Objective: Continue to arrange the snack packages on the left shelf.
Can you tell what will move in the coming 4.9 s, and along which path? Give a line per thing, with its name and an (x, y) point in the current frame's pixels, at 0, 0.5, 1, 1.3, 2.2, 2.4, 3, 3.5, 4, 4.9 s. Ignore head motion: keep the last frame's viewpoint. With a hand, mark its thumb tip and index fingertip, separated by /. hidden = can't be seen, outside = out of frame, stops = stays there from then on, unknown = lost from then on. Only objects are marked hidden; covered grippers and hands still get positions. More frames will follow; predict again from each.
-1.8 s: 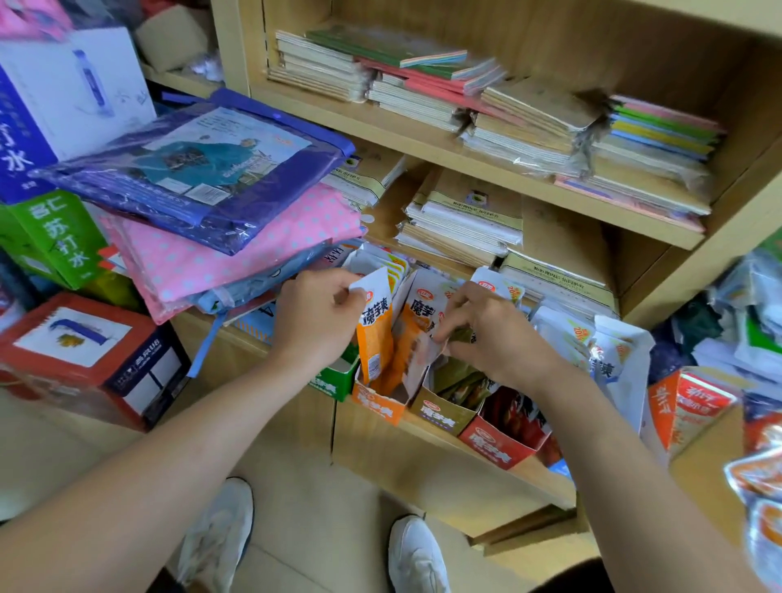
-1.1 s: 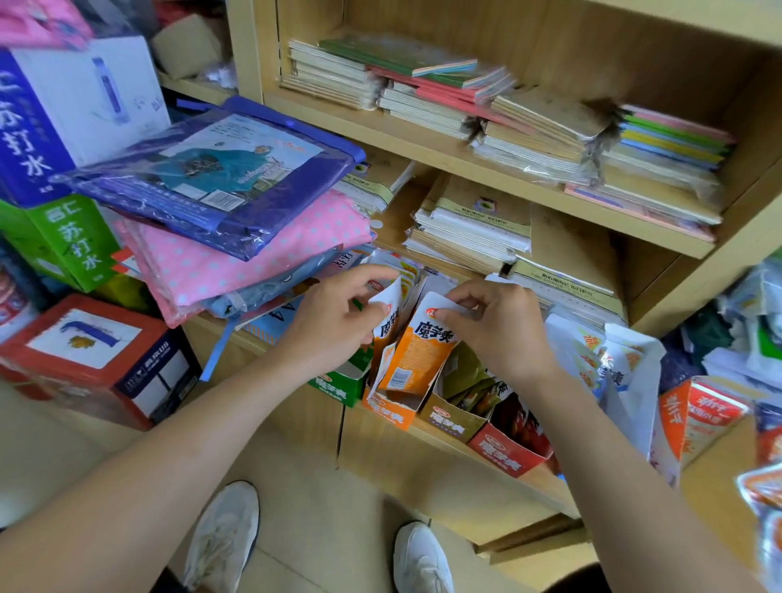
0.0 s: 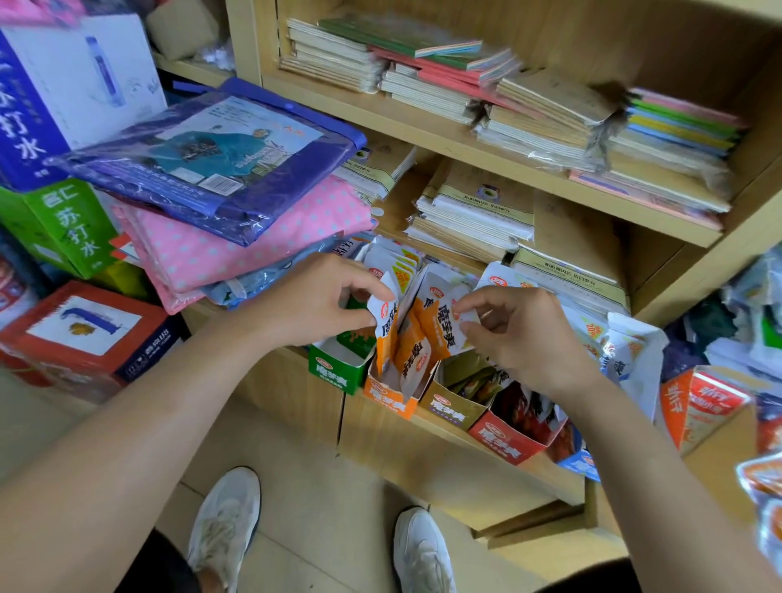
orange and white snack packet: (386, 323) (401, 335) (405, 331) (404, 332) (410, 315) (411, 319) (418, 280) (421, 322) (437, 260) hidden
orange and white snack packet: (440, 318) (439, 326) (448, 352) (476, 337) (507, 268) (507, 283) (412, 344) (400, 333) (421, 315) (418, 338)
left hand: (373, 316)/(394, 297) (411, 296)/(397, 295) (411, 291)/(396, 294) (410, 290)/(397, 295) (406, 275)/(400, 270) (408, 277)/(401, 275) (403, 288)/(405, 290) (394, 293)/(386, 294) (417, 267)/(440, 227) (397, 398)/(394, 372)
right hand: (465, 321)/(456, 313) (451, 335)/(433, 293) (465, 326)/(456, 290) (509, 291)/(492, 288) (571, 232)/(572, 238) (577, 227)/(576, 234) (437, 309)/(437, 299) (468, 301)/(464, 278) (442, 286)/(451, 267) (458, 304)/(453, 292)

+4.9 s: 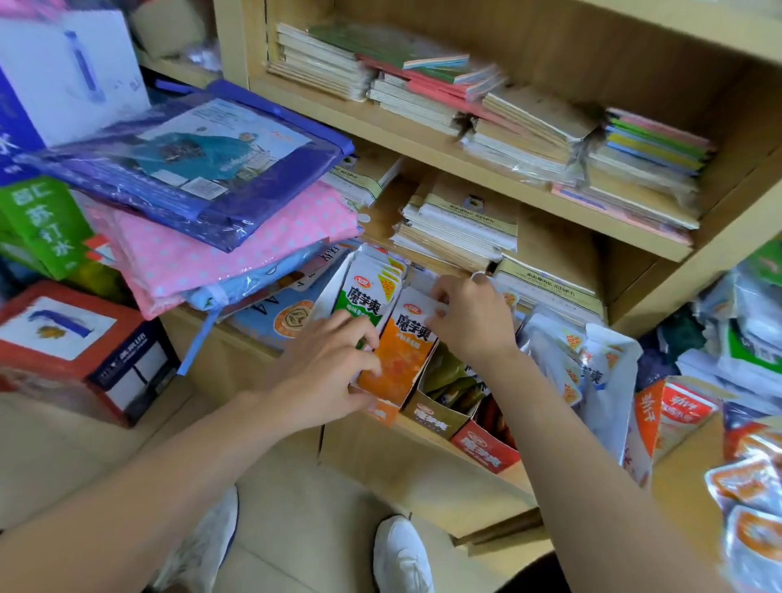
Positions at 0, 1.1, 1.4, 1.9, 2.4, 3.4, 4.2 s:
orange and white snack packet: (402, 347) (400, 345) (402, 347) (425, 360) stops
olive and white snack packet: hidden hidden hidden hidden (489, 375) (445, 340) (454, 341)
olive and white snack packet: hidden hidden hidden hidden (469, 337) (479, 333) (480, 358)
left hand: (380, 408)/(378, 381) (380, 397)/(372, 387) (392, 403)/(383, 377) (437, 392)/(406, 351) (424, 376)/(403, 364) (437, 323)/(455, 304) (458, 293)/(464, 296)
right hand: (442, 314)/(437, 301) (400, 324)/(433, 272) (407, 312)/(435, 268) (419, 347)/(433, 285) (505, 301)/(503, 279) (518, 330)/(498, 328) (508, 331)/(503, 319)

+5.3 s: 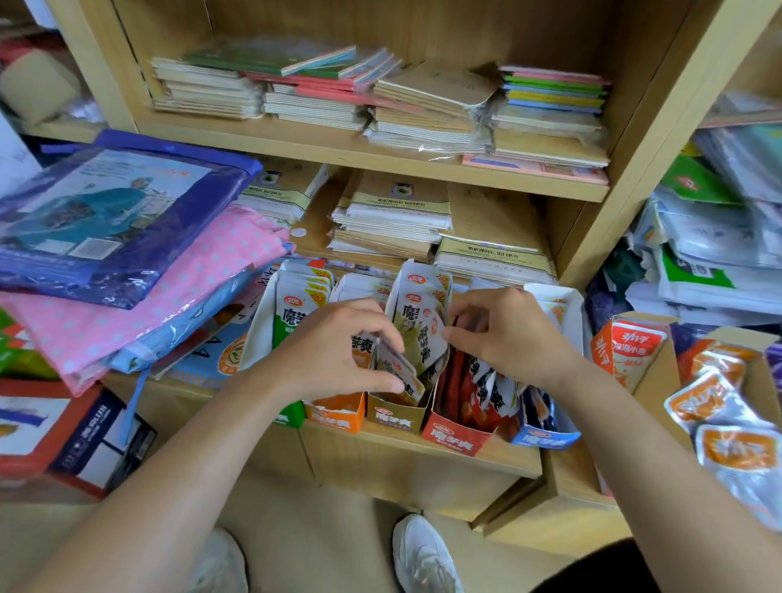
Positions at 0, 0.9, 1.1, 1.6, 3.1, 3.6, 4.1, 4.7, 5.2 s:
olive and white snack packet: (398, 370) (393, 368) (392, 372) (393, 371) (401, 358) (408, 351) (410, 337) (415, 337) (420, 323)
olive and white snack packet: (419, 328) (415, 333) (415, 331) (417, 346) hidden hidden hidden hidden hidden
left hand: (403, 380)/(407, 351) (392, 361)/(384, 354) (383, 365)/(378, 355) (393, 365)/(390, 335) (400, 324)/(399, 322) (411, 315)/(398, 277) (406, 404)/(397, 378) (433, 393)/(411, 350) (434, 391)/(422, 339)
right hand: (443, 328)/(446, 321) (442, 295)/(430, 292) (453, 278)/(444, 281) (414, 327)/(416, 300) (452, 286)/(426, 272) (441, 308)/(433, 297) (446, 286)/(438, 284) (444, 293)/(431, 251) (443, 306)/(428, 264)

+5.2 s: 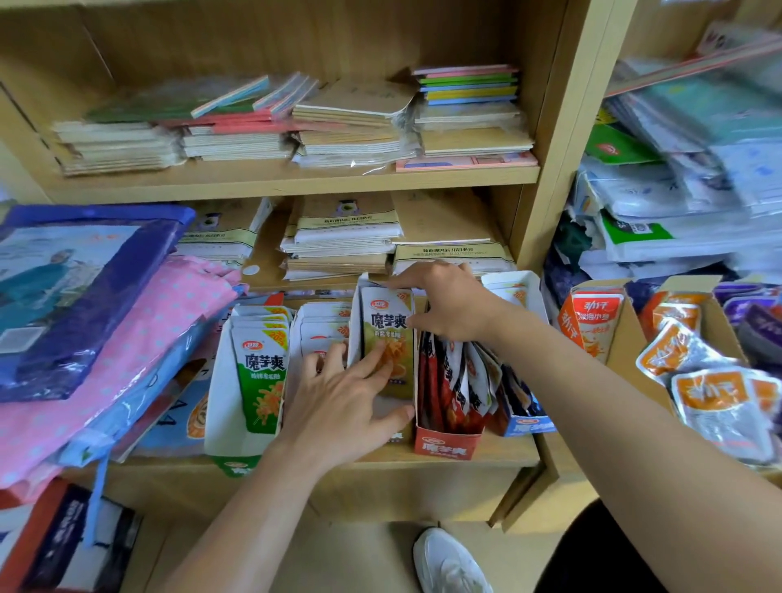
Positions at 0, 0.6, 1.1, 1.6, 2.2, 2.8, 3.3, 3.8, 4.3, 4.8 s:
olive and white snack packet: (387, 339) (389, 342) (386, 344) (384, 359) (383, 382) (384, 379) (379, 387) (379, 387) (379, 387) hidden
left hand: (413, 406)/(394, 353) (411, 406)/(393, 371) (400, 396)/(388, 402) (399, 417)/(387, 431) (407, 464)/(376, 469) (406, 465)/(391, 456) (407, 466)/(394, 441) (359, 397)/(364, 396) (491, 398)/(461, 317) (442, 356)/(424, 369)
right hand: (408, 316)/(384, 277) (398, 299)/(393, 293) (395, 302)/(390, 302) (389, 318)/(376, 285) (393, 328)/(375, 304) (393, 321)/(374, 290) (391, 316)/(386, 277) (490, 371)/(477, 360) (490, 369)/(477, 318) (518, 357)/(505, 313)

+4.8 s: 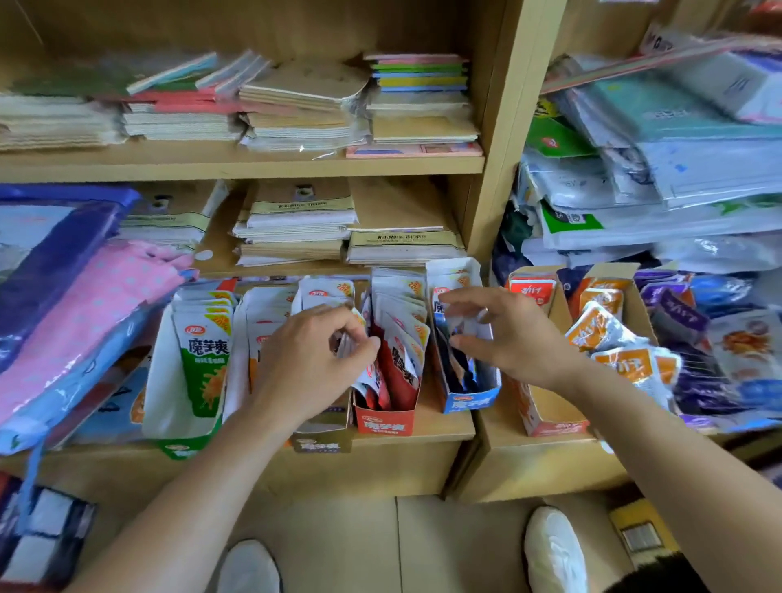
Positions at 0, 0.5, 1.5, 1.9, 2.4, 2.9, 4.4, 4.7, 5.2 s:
red and white snack packet: hidden (401, 353) (401, 353) (395, 350) (407, 322) (396, 357) hidden hidden hidden
red and white snack packet: hidden hidden hidden hidden hidden hidden (403, 342) (410, 317) (414, 315)
left hand: (377, 338)/(360, 350) (388, 337)/(373, 338) (387, 318)/(374, 323) (365, 334)/(385, 297) (362, 338)/(377, 313) (382, 324)/(366, 312) (355, 373)/(365, 341) (354, 379)/(367, 357) (392, 341)/(374, 339)
right hand: (451, 338)/(440, 297) (427, 327)/(427, 300) (420, 325)/(407, 303) (409, 316)/(414, 322) (442, 283)/(450, 293) (402, 342)/(403, 328) (428, 318)/(426, 322) (448, 292)/(449, 291) (447, 296)/(441, 299)

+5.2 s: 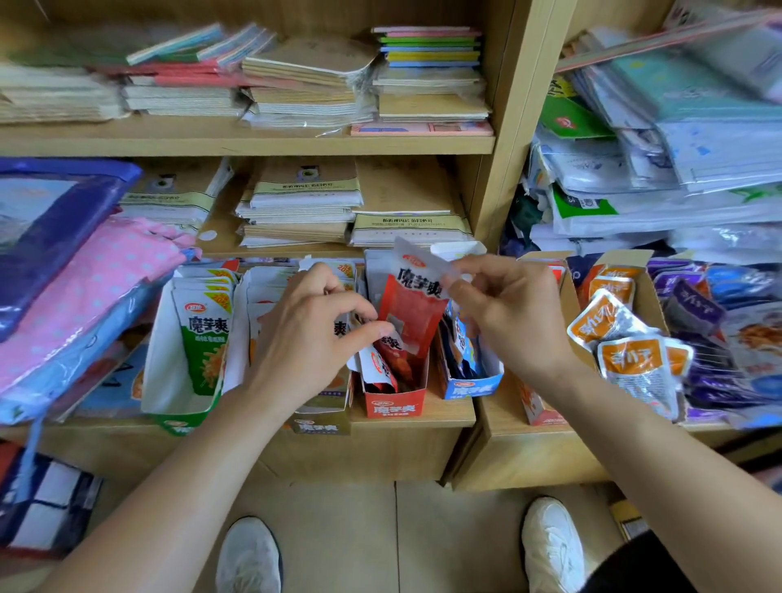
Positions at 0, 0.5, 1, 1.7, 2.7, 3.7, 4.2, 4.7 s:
red and white snack packet: (415, 297) (504, 320) (536, 241) (409, 343) (397, 339) (401, 347) (401, 348) (399, 356)
red and white snack packet: (375, 369) (371, 363) (371, 363) (371, 363) (376, 356) (374, 375) (340, 319) (369, 300)
left hand: (392, 323)/(374, 321) (379, 295)/(372, 297) (381, 281)/(369, 282) (374, 291)/(373, 282) (359, 338)/(368, 330) (387, 363)/(348, 352) (324, 317)/(325, 258) (331, 272)/(334, 247)
right hand: (450, 278)/(444, 281) (482, 277)/(502, 273) (569, 225)/(575, 206) (416, 325)/(405, 305) (417, 346)/(415, 332) (431, 324)/(430, 325) stops

